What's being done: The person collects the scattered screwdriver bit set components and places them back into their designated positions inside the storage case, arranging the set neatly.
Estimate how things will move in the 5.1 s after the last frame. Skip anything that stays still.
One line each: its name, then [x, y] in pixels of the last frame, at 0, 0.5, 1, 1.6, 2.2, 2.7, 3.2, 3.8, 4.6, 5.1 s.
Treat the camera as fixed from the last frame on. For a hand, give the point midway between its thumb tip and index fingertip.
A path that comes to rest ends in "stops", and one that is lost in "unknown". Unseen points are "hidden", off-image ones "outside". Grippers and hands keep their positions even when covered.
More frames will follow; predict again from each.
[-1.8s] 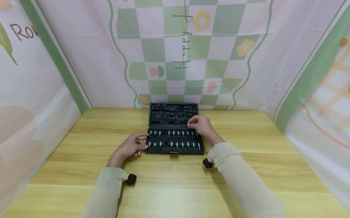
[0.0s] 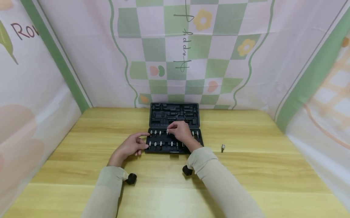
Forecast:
right hand: [175, 130] [172, 131] [171, 131] [172, 131] [171, 131] [171, 131] [172, 131] [174, 132] [186, 132] [196, 134]

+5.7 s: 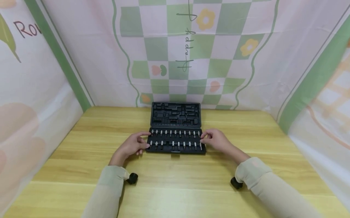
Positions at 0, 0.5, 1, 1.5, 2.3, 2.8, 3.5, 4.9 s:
silver socket screwdriver bit: [224, 148] [224, 148] [224, 148] [225, 149] [225, 150] [225, 150] [225, 146] [214, 134]
right hand: [208, 140] [216, 142] [224, 145] [230, 150] [231, 150] [232, 151] [232, 146] [220, 133]

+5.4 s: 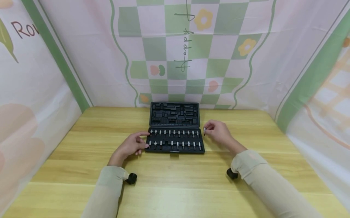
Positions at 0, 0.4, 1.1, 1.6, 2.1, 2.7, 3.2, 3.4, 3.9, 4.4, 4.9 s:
silver socket screwdriver bit: [205, 131] [197, 130] [187, 132] [181, 134] [174, 137] [169, 140] [167, 142] stops
right hand: [211, 130] [204, 130] [194, 132] [188, 133] [181, 136] [176, 139] [174, 141] [173, 142] [173, 142] [173, 141] [172, 140]

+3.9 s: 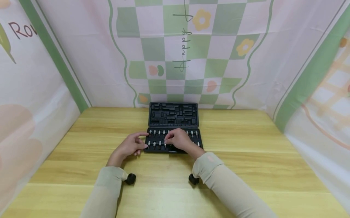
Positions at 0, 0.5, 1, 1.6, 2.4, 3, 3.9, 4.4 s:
right hand: [172, 142] [172, 141] [171, 140] [171, 140] [170, 140] [170, 140] [173, 140] [185, 133]

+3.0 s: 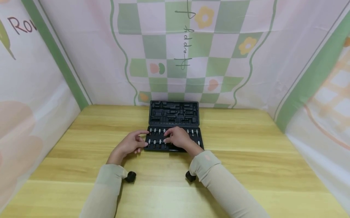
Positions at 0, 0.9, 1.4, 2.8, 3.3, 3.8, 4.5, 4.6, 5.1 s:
left hand: [156, 137] [155, 136] [155, 136] [156, 120] [158, 117] [158, 115] [158, 109] [157, 108] [156, 106]
right hand: [171, 139] [173, 139] [186, 132] [206, 116] [205, 115] [207, 112] [209, 109] stops

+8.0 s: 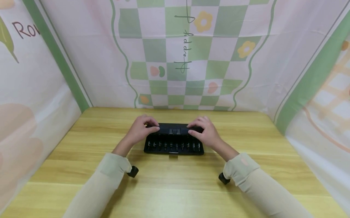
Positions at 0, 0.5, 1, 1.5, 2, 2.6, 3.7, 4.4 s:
left hand: [166, 127] [169, 135] [170, 141] [171, 146] [175, 149] [178, 150] [180, 148] [181, 148]
right hand: [195, 129] [193, 135] [190, 140] [188, 145] [185, 148] [185, 149] [181, 148] [181, 148]

